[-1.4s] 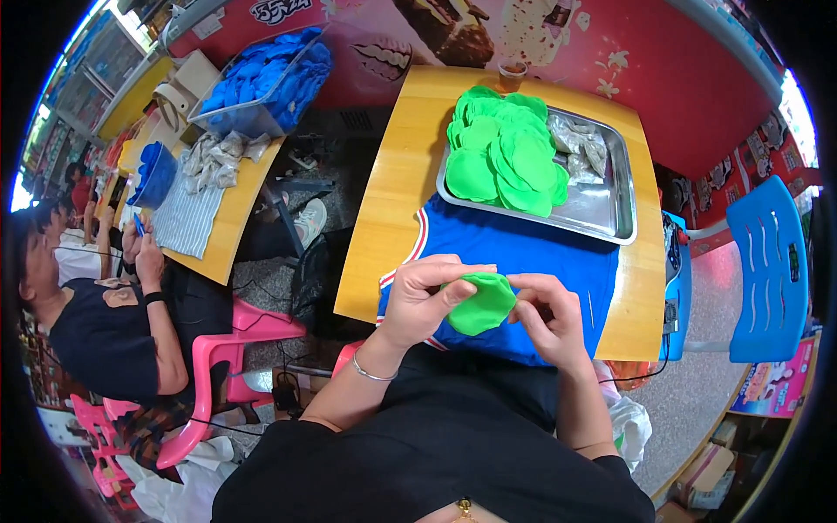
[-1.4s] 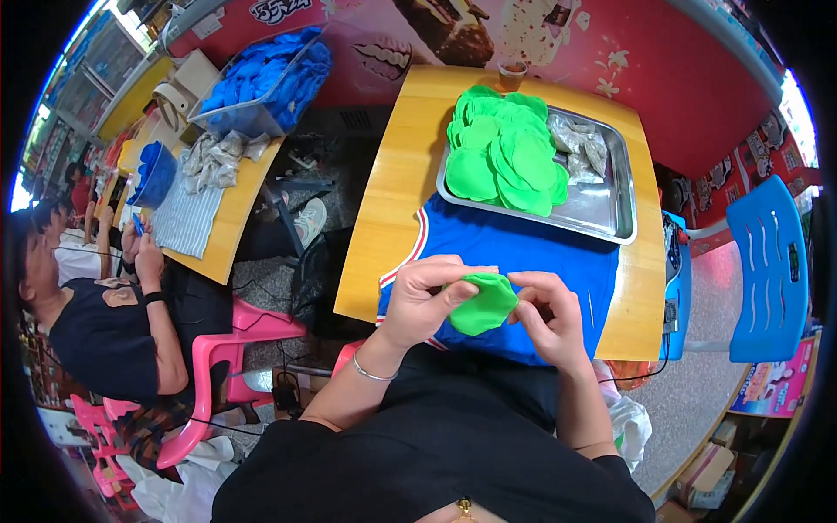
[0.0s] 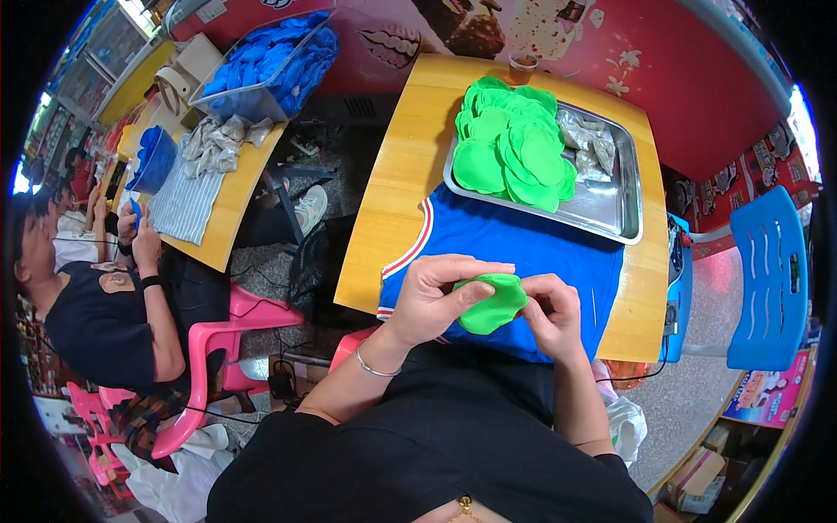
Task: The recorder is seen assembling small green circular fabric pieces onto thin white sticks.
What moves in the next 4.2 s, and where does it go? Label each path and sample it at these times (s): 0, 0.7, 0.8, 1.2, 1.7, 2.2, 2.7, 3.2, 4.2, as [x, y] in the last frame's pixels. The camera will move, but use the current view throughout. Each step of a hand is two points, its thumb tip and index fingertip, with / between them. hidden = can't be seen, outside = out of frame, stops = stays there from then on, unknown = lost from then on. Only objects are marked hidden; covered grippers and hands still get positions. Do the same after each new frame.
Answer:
green round fabric pouch: [493, 303] [488, 301] [489, 302] [488, 301] [479, 299] [475, 293] [470, 299] [465, 294] [420, 278]
left hand: [491, 279]/[506, 264] [488, 282]/[495, 260] [488, 282]/[496, 265] [476, 275]/[487, 265] [473, 272]/[477, 259] [456, 264]/[467, 257] [455, 275]/[461, 273] [439, 264]/[453, 267] [426, 242]/[431, 256]
right hand: [522, 294]/[516, 286] [518, 298]/[512, 292] [519, 298]/[513, 292] [521, 300]/[513, 291] [515, 298]/[508, 289] [515, 299]/[504, 281] [513, 304]/[504, 288] [507, 302]/[501, 293] [603, 154]/[611, 140]

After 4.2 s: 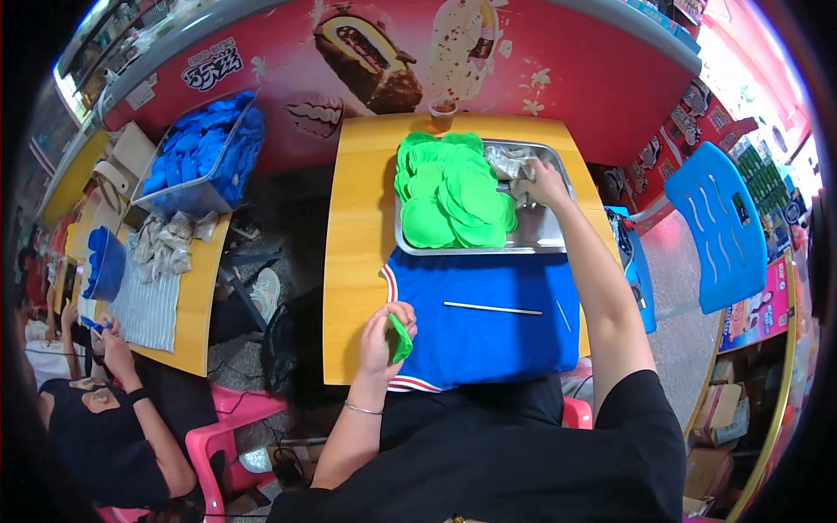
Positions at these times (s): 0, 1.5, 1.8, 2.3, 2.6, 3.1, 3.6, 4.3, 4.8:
green round fabric pouch: [400, 340] [447, 360] [459, 367] [474, 373] [473, 368] [458, 368] [468, 365] [432, 342] [444, 309]
small clear bag of brown filling: [528, 182] [481, 317] [478, 301] [484, 304] [487, 318] [476, 318] [481, 315] [501, 294] [509, 281]
left hand: [396, 306]/[404, 318] [465, 301]/[475, 305] [480, 314]/[492, 302] [490, 316]/[506, 318] [466, 303]/[492, 306] [460, 308]/[463, 298] [473, 310]/[472, 296] [408, 284]/[438, 287] [426, 286]/[430, 285]
right hand: [532, 175]/[536, 160] [489, 279]/[484, 274] [485, 264]/[482, 254] [493, 262]/[485, 249] [490, 273]/[479, 267] [471, 297]/[478, 284] [487, 316]/[508, 292] [488, 313]/[488, 302] [497, 301]/[497, 298]

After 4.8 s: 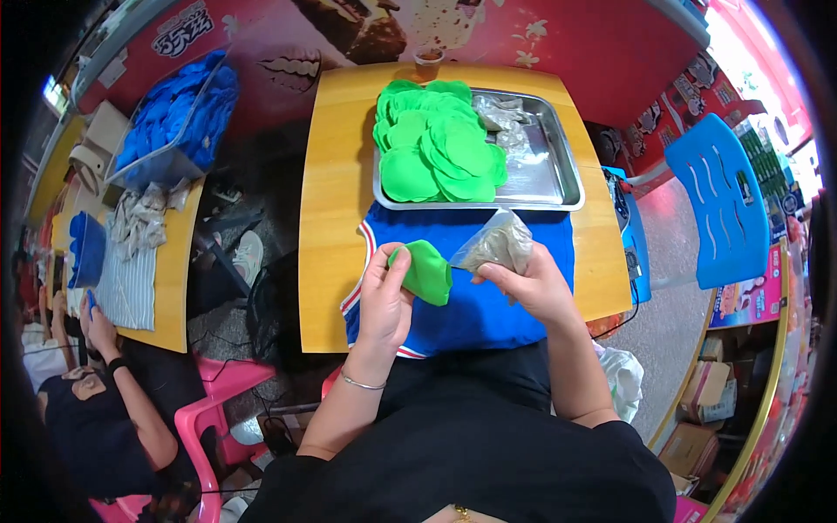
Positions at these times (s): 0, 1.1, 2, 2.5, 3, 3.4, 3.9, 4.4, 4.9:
green round fabric pouch: [426, 272] [447, 289] [455, 298] [453, 300] [451, 303] [452, 301] [449, 299] [442, 293] [441, 297]
small clear bag of brown filling: [498, 245] [478, 256] [478, 261] [482, 274] [480, 283] [485, 276] [490, 289] [486, 287] [483, 304]
left hand: [406, 246]/[411, 245] [442, 266]/[440, 269] [444, 267]/[444, 271] [441, 268]/[443, 270] [447, 270]/[450, 272] [447, 271]/[448, 273] [448, 273]/[449, 273] [457, 283]/[453, 285] [441, 272]/[444, 274]
right hand: [485, 265]/[485, 261] [466, 279]/[465, 267] [474, 275]/[478, 271] [476, 287]/[478, 275] [477, 291]/[481, 278] [476, 272]/[481, 264] [482, 293]/[479, 282] [470, 288]/[477, 277] [477, 314]/[468, 286]

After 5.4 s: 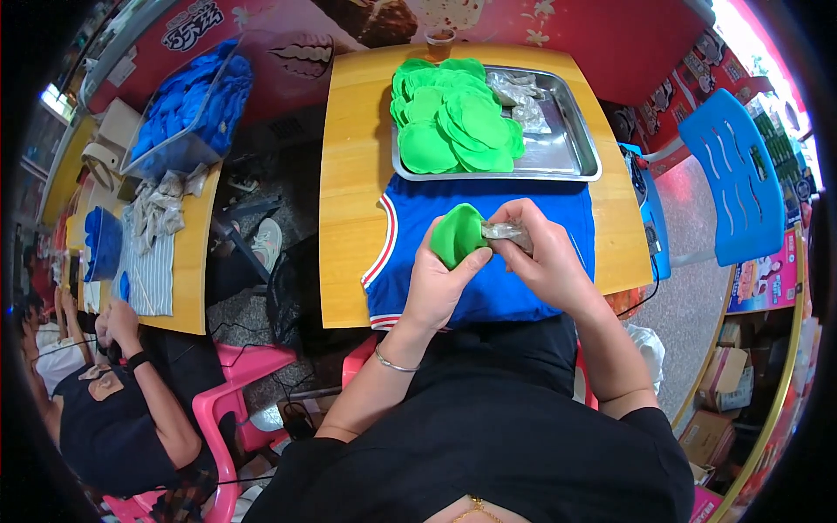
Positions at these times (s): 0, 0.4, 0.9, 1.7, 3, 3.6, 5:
green round fabric pouch: [458, 235] [457, 235] [451, 239] [472, 259] [495, 271] [478, 270] [489, 258]
left hand: [491, 246]/[475, 217] [495, 253]/[479, 222] [494, 254]/[479, 229] [492, 245]/[487, 227] [477, 235]/[490, 244] [476, 237]/[487, 244] [490, 245]/[484, 238]
right hand: [503, 243]/[502, 226] [500, 227]/[506, 215] [494, 239]/[498, 222] [518, 211]/[510, 198] [508, 243]/[512, 225] [505, 264]/[509, 244] [517, 242]/[511, 222]

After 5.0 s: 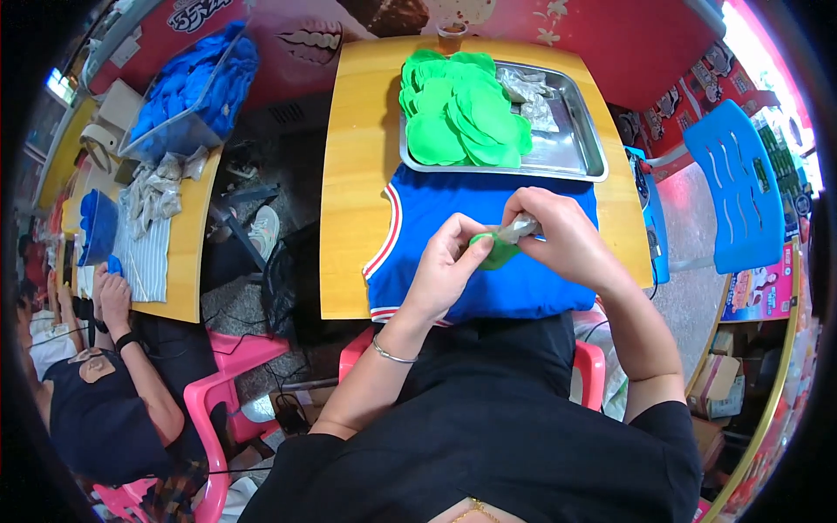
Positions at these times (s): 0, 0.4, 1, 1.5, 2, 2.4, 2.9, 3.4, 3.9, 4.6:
green round fabric pouch: [494, 251] [493, 268] [494, 265] [501, 272] [500, 260] [502, 257] [499, 261] [499, 260] [497, 258] [504, 264]
small clear bag of brown filling: [519, 229] [504, 246] [514, 253] [519, 256] [515, 249] [512, 249] [512, 249] [512, 248] [505, 250] [502, 258]
left hand: [496, 238]/[490, 231] [487, 248]/[492, 232] [490, 256]/[490, 252] [494, 253]/[494, 248] [493, 252]/[493, 247] [492, 250]/[491, 247] [494, 252]/[492, 248] [495, 254]/[494, 245] [497, 264]/[500, 251] [502, 271]/[502, 254]
right hand: [523, 236]/[518, 216] [517, 248]/[510, 231] [518, 256]/[515, 242] [521, 260]/[518, 250] [520, 253]/[522, 243] [515, 252]/[520, 244] [514, 252]/[516, 248] [514, 250]/[520, 231] [522, 255]/[524, 243] [518, 259]/[522, 255]

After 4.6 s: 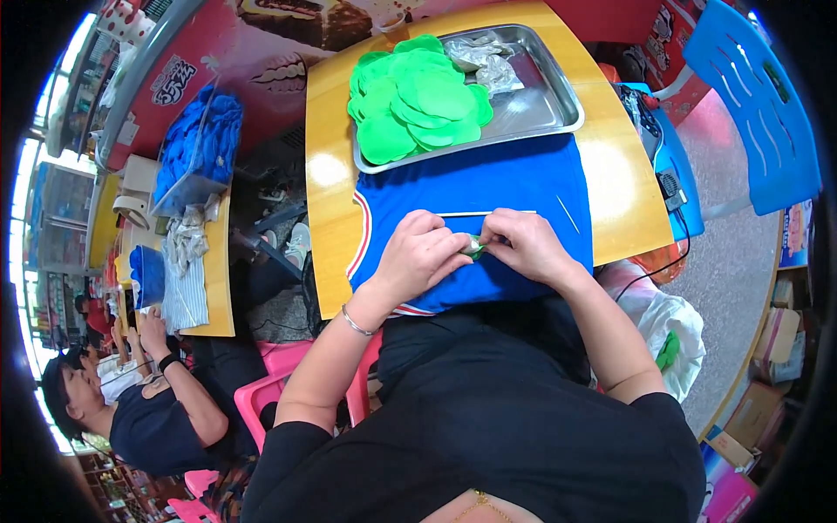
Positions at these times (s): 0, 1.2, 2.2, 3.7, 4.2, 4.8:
green round fabric pouch: [475, 250] [458, 238] [455, 252] [446, 249] [449, 251] [438, 259]
small clear bag of brown filling: [471, 243] [451, 253] [462, 244] hidden hidden hidden
left hand: [472, 258]/[466, 241] [463, 257]/[446, 229] [448, 259]/[452, 249] [443, 261]/[441, 253] [445, 261]/[437, 247] [446, 266]/[442, 257]
right hand: [494, 241]/[495, 236] [477, 252]/[474, 237] [478, 248]/[476, 231] [471, 254]/[458, 249] [468, 258]/[461, 244] [465, 265]/[462, 252]

